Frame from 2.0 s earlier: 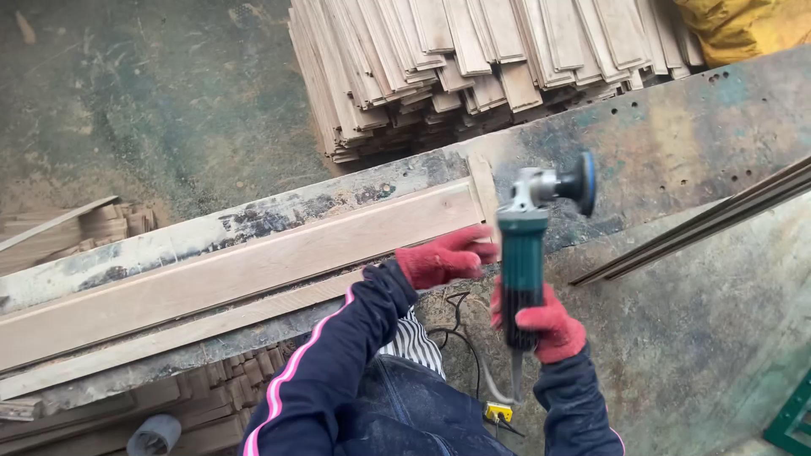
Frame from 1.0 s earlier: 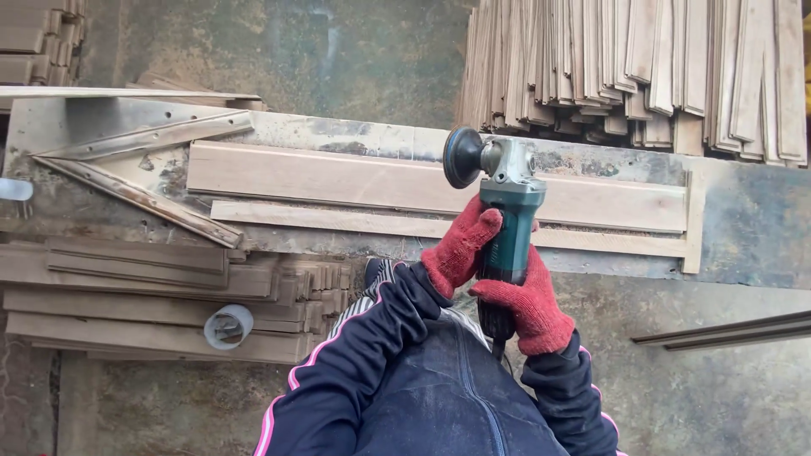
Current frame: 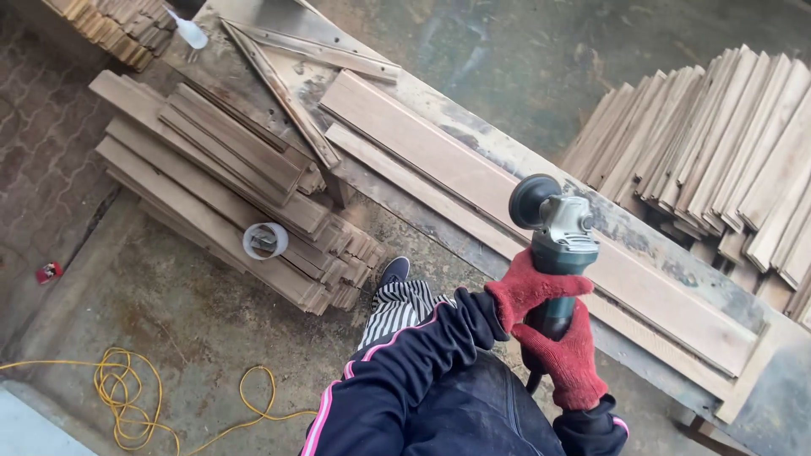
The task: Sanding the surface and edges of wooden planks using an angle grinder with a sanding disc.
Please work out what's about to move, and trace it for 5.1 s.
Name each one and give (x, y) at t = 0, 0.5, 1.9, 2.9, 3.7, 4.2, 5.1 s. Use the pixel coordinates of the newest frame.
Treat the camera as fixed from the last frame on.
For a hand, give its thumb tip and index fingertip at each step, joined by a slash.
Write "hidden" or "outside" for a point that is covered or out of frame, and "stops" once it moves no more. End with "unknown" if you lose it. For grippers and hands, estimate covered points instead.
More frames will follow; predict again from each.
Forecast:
teal angle grinder with sanding disc: (561, 256) (468, 200) (371, 110) (375, 111) (382, 136) (479, 188) (509, 211)
left hand: (581, 289)/(575, 258) (491, 206)/(483, 204) (395, 129)/(385, 134) (405, 129)/(394, 131) (410, 155)/(398, 154) (499, 211)/(488, 199) (522, 239)/(512, 221)
right hand: (520, 332)/(551, 301) (439, 269)/(471, 256) (339, 167)/(384, 146) (346, 174)/(389, 148) (355, 191)/(397, 172) (430, 236)/(473, 231) (451, 263)/(488, 263)

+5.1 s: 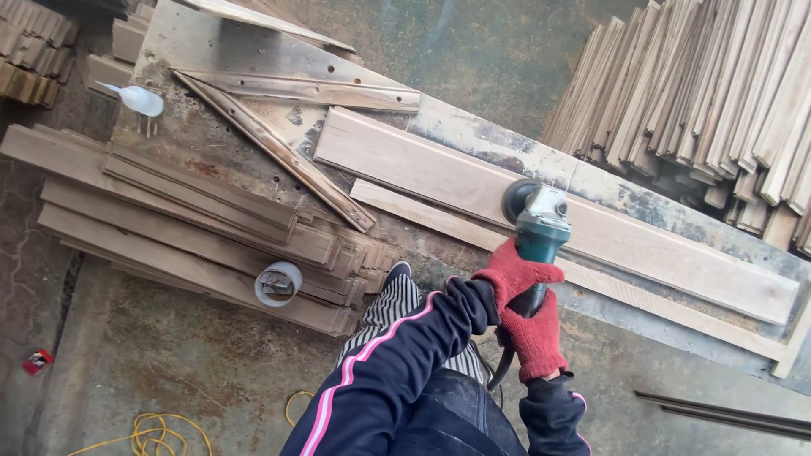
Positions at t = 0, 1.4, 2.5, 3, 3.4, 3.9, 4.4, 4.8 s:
teal angle grinder with sanding disc: (539, 242) (501, 230) (382, 203) (380, 185) (368, 166) (379, 187) (418, 195) (358, 158)
left hand: (563, 277)/(538, 247) (521, 265)/(498, 240) (419, 219)/(400, 207) (416, 201)/(398, 190) (405, 182)/(387, 172) (414, 201)/(398, 190) (450, 218)/(430, 201) (397, 169)/(374, 162)
right hand: (490, 308)/(522, 296) (461, 300)/(496, 282) (370, 290)/(406, 249) (368, 277)/(403, 233) (357, 256)/(393, 210) (358, 271)/(397, 230) (395, 285)/(432, 247) (352, 249)/(384, 203)

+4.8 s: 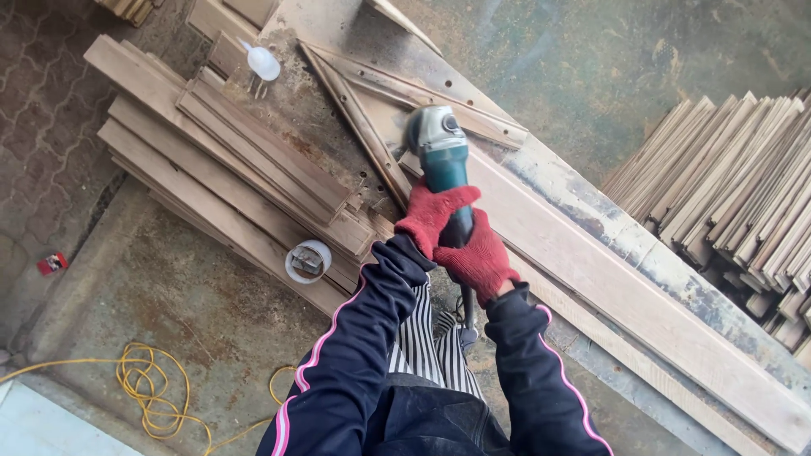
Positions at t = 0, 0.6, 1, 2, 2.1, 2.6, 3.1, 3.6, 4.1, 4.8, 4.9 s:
teal angle grinder with sanding disc: (445, 168) (434, 192) (499, 234) (481, 208) (451, 182) (507, 222) (620, 342) (478, 230) (566, 309) (524, 277) (552, 298)
left hand: (479, 190)/(452, 176) (469, 218)/(446, 203) (529, 266)/(504, 246) (504, 238)/(484, 220) (476, 210)/(455, 193) (532, 255)/(512, 234) (637, 386)/(614, 346) (501, 262)/(479, 240) (592, 351)/(569, 318) (547, 311)/(521, 283) (574, 334)/(553, 305)
right hand: (418, 256)/(457, 219) (412, 278)/(450, 239) (462, 312)/(501, 282) (445, 282)/(483, 255) (421, 263)/(460, 235) (464, 298)/(504, 273) (542, 383)/(573, 384) (441, 307)/(478, 277) (502, 365)/(539, 351) (489, 350)/(523, 321) (506, 364)/(541, 337)

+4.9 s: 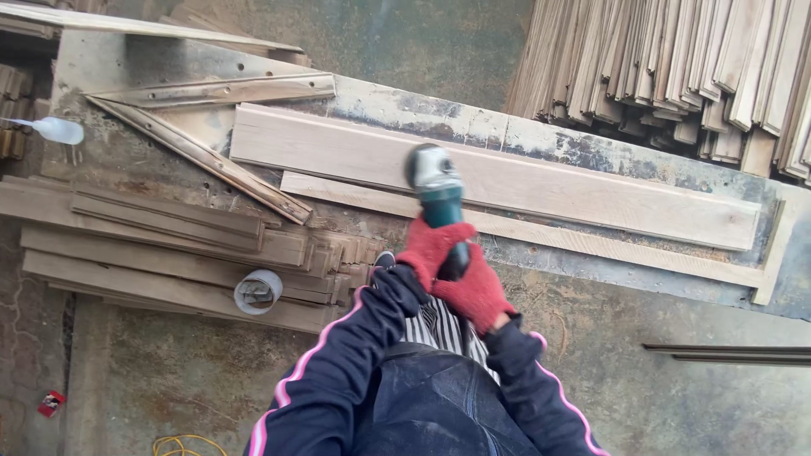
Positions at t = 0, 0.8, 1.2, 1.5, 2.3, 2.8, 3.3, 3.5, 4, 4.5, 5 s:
teal angle grinder with sanding disc: (441, 206) (459, 222) (447, 211) (352, 189) (427, 192) (465, 192) (267, 145) (247, 140) (461, 200) (322, 159) (363, 167)
left hand: (473, 228)/(452, 212) (491, 241)/(473, 229) (480, 236)/(456, 218) (388, 205)/(368, 196) (461, 214)/(441, 197) (494, 216)/(474, 199) (302, 154)/(288, 154) (286, 147)/(273, 150) (487, 226)/(468, 209) (359, 171)/(342, 165) (393, 186)/(382, 177)
right hand: (420, 287)/(455, 247) (435, 301)/(470, 268) (422, 293)/(457, 261) (346, 272)/(380, 231) (391, 275)/(433, 247) (434, 274)/(467, 249) (280, 230)/(311, 190) (267, 227)/(299, 185) (432, 284)/(467, 262) (323, 247)/(354, 206) (346, 256)/(386, 219)

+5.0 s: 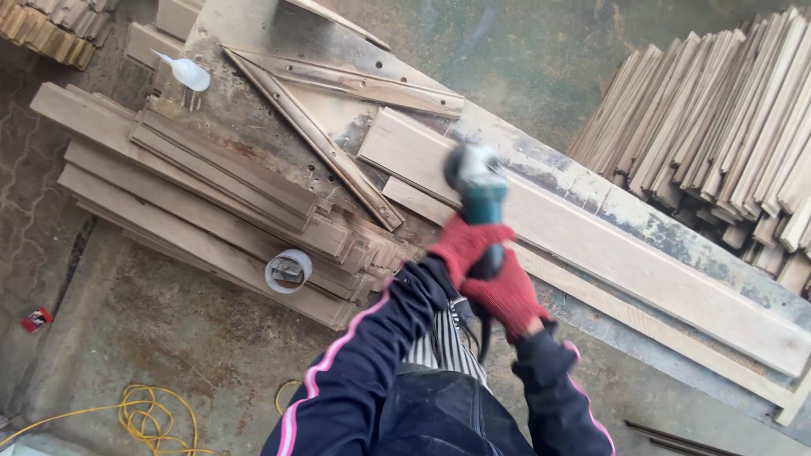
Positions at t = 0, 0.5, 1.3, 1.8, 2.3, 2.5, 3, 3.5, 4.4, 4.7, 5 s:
teal angle grinder with sanding disc: (482, 204) (401, 180) (480, 224) (589, 286) (600, 291) (544, 253) (591, 281) (582, 268) (608, 288) (522, 234) (537, 242)
left hand: (511, 233)/(492, 217) (436, 201)/(415, 193) (511, 253)/(489, 237) (603, 322)/(592, 297) (621, 330)/(597, 300) (563, 286)/(539, 261) (618, 314)/(591, 285) (611, 301)/(589, 277) (639, 325)/(609, 295) (547, 260)/(522, 241) (558, 266)/(534, 246)
right hand: (444, 286)/(483, 258) (394, 268)/(424, 231) (449, 304)/(486, 268) (533, 330)/(561, 311) (548, 342)/(571, 321) (512, 321)/(531, 290) (548, 337)/(570, 320) (539, 324)/(559, 304) (558, 342)/(580, 330) (501, 309)/(518, 273) (516, 313)/(535, 277)

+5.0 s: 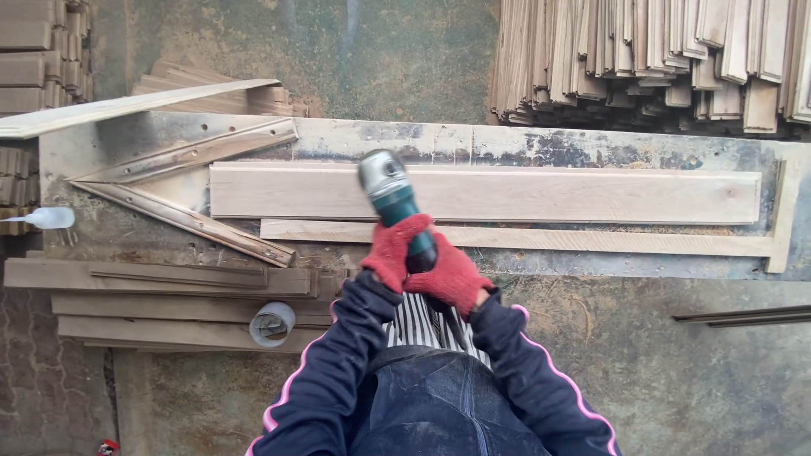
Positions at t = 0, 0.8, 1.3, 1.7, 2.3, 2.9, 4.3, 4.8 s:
teal angle grinder with sanding disc: (397, 206) (349, 197) (211, 190) (317, 194) (528, 228) (291, 208) (447, 228) (245, 237)
left hand: (429, 217)/(410, 207) (381, 204)/(362, 199) (242, 184)/(241, 194) (346, 194)/(337, 192) (548, 254)/(532, 235) (319, 210)/(309, 206) (471, 245)/(452, 231) (274, 231)/(267, 229)
right hand: (393, 285)/(415, 237) (348, 277)/(373, 240) (239, 265)/(257, 221) (327, 274)/(352, 233) (520, 303)/(531, 276) (313, 286)/(328, 246) (447, 306)/(466, 276) (269, 315)/(282, 270)

